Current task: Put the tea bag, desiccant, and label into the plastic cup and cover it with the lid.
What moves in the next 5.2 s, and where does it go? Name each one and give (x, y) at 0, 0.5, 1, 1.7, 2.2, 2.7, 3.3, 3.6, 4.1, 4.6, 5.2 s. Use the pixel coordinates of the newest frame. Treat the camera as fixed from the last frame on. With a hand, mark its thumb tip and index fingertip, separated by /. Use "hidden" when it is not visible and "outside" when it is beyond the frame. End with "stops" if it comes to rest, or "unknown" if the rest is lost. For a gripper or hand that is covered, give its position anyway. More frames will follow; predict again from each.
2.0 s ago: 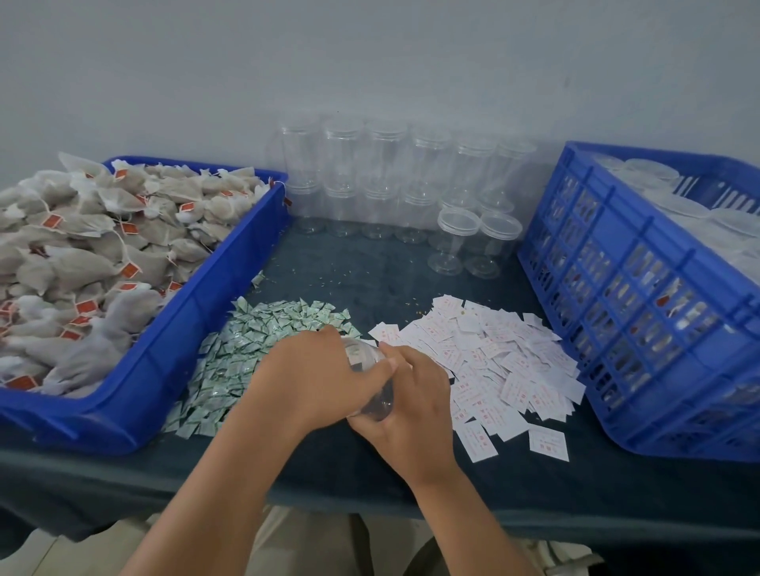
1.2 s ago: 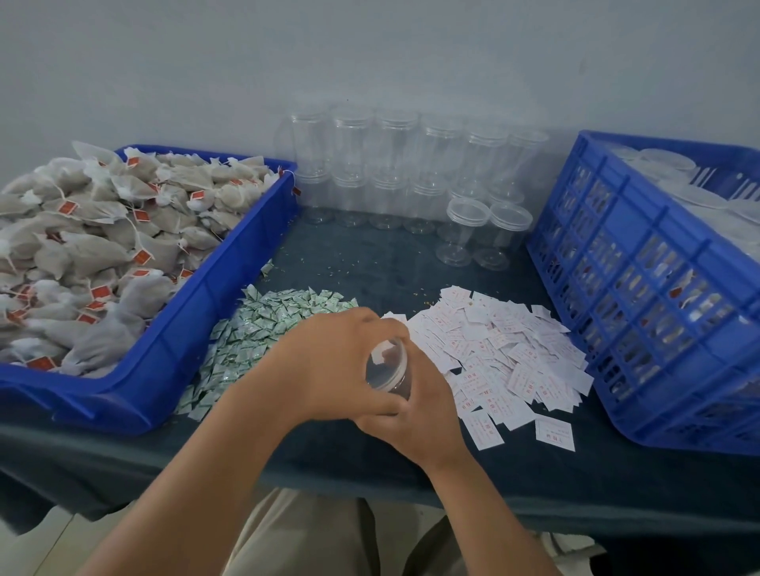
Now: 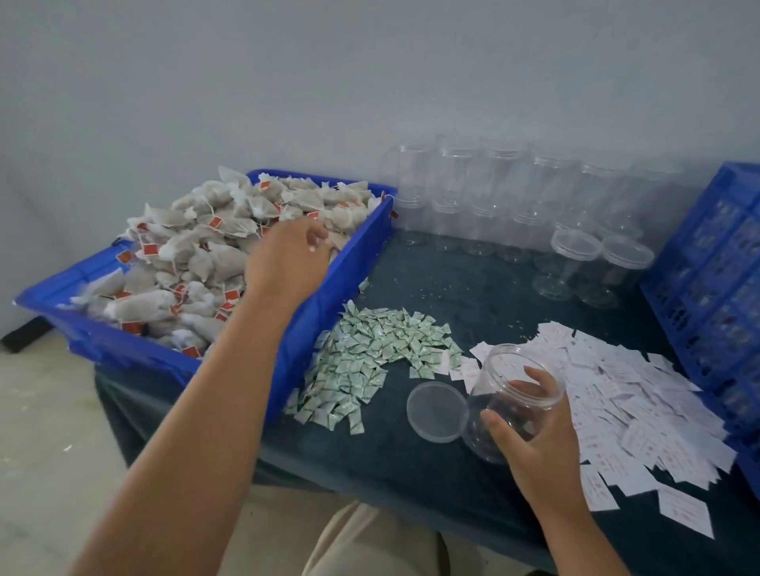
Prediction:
clear plastic cup: (511, 404) (513, 402) (504, 401) (487, 421) (496, 407) (499, 412) (497, 411) (494, 410) (495, 408) (493, 431) (498, 408)
bunch of white tea bags: hidden (296, 290) (273, 216) (514, 285) (491, 294) (495, 346) (488, 332) (490, 355) (517, 324) (520, 395) (499, 418)
left hand: (322, 242)/(324, 234) (292, 298)/(283, 300) (295, 202)/(288, 209) (551, 258)/(532, 271) (510, 302)/(503, 286) (501, 369)/(501, 355) (518, 347)/(494, 356) (512, 351)/(510, 334) (529, 311)/(532, 298) (563, 409)/(528, 398) (358, 267)/(363, 273)
right hand: (482, 421)/(521, 370) (485, 410)/(517, 374) (480, 411)/(515, 367) (455, 430)/(489, 370) (468, 419)/(501, 365) (471, 419)/(506, 366) (468, 424)/(507, 373) (467, 423)/(503, 370) (469, 420)/(506, 369) (468, 419)/(489, 383) (466, 421)/(509, 374)

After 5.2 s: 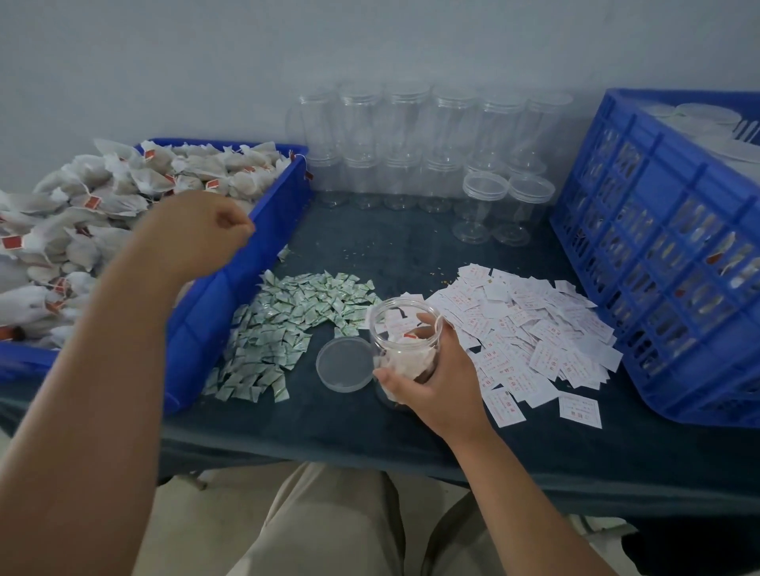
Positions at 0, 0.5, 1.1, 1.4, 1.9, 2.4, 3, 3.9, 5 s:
single white tea bag: hidden (186, 279) (187, 233) (329, 242) (419, 332) (398, 328) (398, 327) (411, 339) (403, 333)
small green desiccant packet: hidden hidden hidden hidden hidden hidden (301, 316) (392, 319) (402, 330)
left hand: (249, 230)/(254, 235) (169, 296)/(169, 301) (192, 235)/(195, 212) (335, 228)/(332, 204) (405, 319)/(411, 340) (316, 315)/(316, 305) (305, 310)/(306, 309) (405, 334)/(404, 313) (417, 301)/(412, 298)

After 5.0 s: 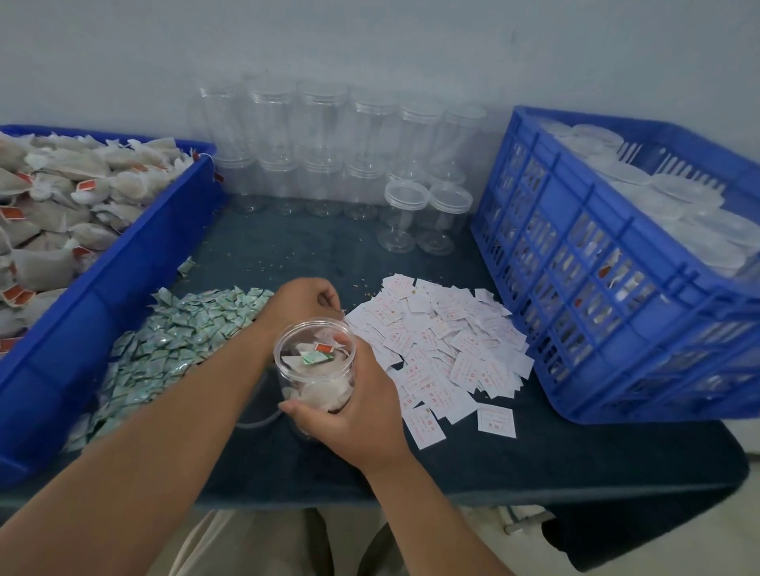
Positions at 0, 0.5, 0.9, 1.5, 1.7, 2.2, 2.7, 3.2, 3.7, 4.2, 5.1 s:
clear plastic cup: (316, 372) (319, 371) (321, 379) (311, 380) (316, 378) (310, 380) (318, 383) (337, 378) (320, 387) (315, 398) hidden
round translucent lid: (258, 412) (258, 412) (258, 412) (258, 412) (251, 398) (226, 356) (300, 374) (329, 366) (312, 376) (306, 399) (319, 342)
single white tea bag: (315, 360) (317, 354) (329, 363) (298, 359) (299, 351) (293, 353) hidden hidden hidden hidden hidden
white paper label with red print: (341, 318) (312, 242) (314, 342) (314, 366) (318, 363) (314, 365) (315, 366) hidden hidden hidden hidden
left hand: (340, 317)/(333, 314) (321, 227)/(314, 237) (334, 359)/(324, 338) (275, 296)/(268, 319) (268, 384)/(222, 380) (240, 342)/(232, 350) (347, 412)/(345, 327) (380, 395)/(353, 335) (354, 397)/(361, 349) (343, 422)/(324, 415) (356, 356)/(320, 338)
right hand: (283, 395)/(329, 334) (284, 391)/(334, 329) (282, 396)/(329, 330) (278, 405)/(328, 334) (281, 407)/(332, 336) (276, 411)/(325, 339) (279, 410)/(309, 346) (289, 407)/(307, 355) (278, 415)/(304, 350) (288, 426)/(301, 375) (305, 401)/(308, 377)

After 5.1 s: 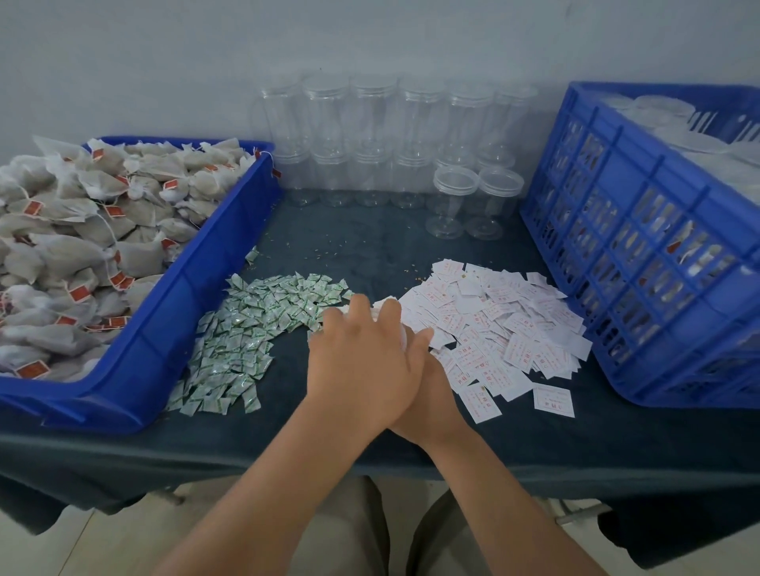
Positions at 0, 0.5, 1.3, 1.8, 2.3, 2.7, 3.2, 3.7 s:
clear plastic cup: hidden hidden (397, 350) (398, 344) (423, 355) (749, 142) outside (712, 147)
round translucent lid: (386, 315) (392, 323) (397, 337) (398, 326) (431, 321) outside outside (725, 123)
bunch of white tea bags: hidden hidden hidden hidden (417, 386) (686, 183) (740, 96) hidden
left hand: (418, 330)/(382, 314) (425, 331)/(387, 305) (420, 345)/(417, 320) (424, 342)/(411, 298) (452, 360)/(423, 307) (739, 55)/(702, 61) (740, 188)/(718, 197) (744, 181)/(752, 172)
right hand: (368, 374)/(370, 352) (353, 376)/(361, 346) (352, 386)/(376, 345) (358, 374)/(384, 329) (411, 375)/(439, 296) (744, 153)/outside (751, 50)/outside (677, 132)/(706, 141)

